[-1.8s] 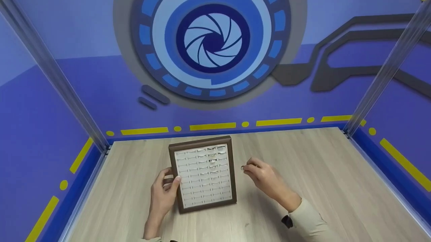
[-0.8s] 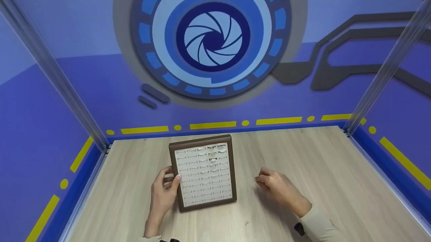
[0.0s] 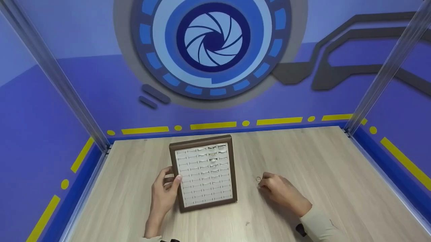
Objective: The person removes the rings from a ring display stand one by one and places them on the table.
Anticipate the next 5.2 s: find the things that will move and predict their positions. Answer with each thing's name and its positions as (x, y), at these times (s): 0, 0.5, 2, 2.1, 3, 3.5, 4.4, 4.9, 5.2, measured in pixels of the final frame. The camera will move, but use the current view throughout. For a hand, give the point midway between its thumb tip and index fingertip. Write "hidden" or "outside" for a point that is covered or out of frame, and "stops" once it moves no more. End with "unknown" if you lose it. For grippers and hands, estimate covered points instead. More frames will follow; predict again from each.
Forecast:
right hand: (262, 189) (262, 190) (257, 176) (256, 175) (241, 159) (231, 154) (223, 150) stops

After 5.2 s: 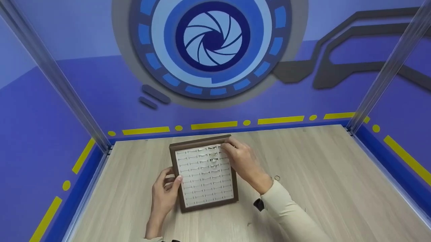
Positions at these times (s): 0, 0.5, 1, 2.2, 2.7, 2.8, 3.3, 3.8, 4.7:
bright silver ring: (222, 146) (223, 146) (226, 146) (247, 156) (256, 164) (258, 165) (266, 173) (269, 180) (270, 186)
right hand: (224, 151) (226, 150) (229, 152) (249, 163) (258, 170) (261, 173) (270, 180) (273, 185) (272, 190)

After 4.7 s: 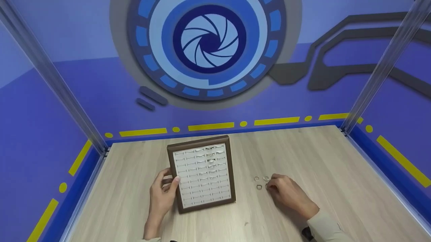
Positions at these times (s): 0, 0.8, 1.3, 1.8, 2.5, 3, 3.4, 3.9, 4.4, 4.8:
right hand: (269, 190) (270, 190) (265, 188) (255, 185) (237, 175) (225, 173) (218, 172) (215, 170) stops

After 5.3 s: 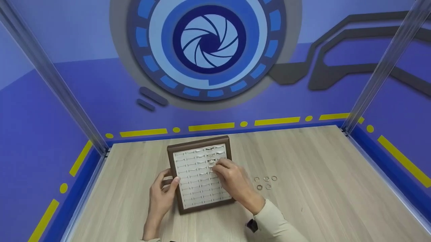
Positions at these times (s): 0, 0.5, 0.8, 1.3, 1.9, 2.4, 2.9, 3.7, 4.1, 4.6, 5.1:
thin pale ring: (211, 167) (215, 170) (217, 172) (227, 174) (239, 175) (251, 176) (260, 179) (273, 184) (275, 185) stops
right hand: (215, 173) (217, 174) (221, 176) (230, 178) (242, 179) (253, 181) (263, 184) (277, 187) stops

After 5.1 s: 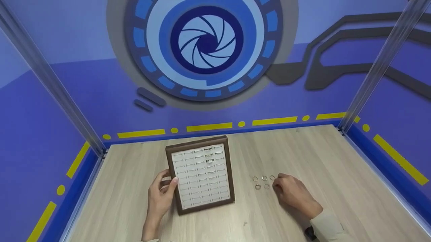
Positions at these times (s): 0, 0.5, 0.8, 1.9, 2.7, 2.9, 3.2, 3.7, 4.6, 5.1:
right hand: (277, 188) (275, 187) (269, 183) (233, 166) (214, 164) stops

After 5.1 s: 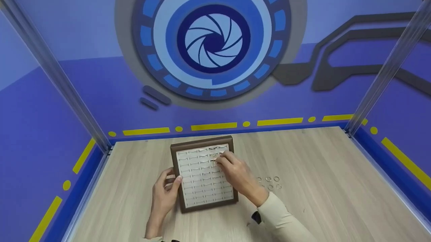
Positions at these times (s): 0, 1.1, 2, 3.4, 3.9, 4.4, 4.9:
wide dark metallic ring: (213, 160) (227, 166) (247, 178) (262, 195) stops
right hand: (219, 164) (231, 171) (250, 183) (266, 199) stops

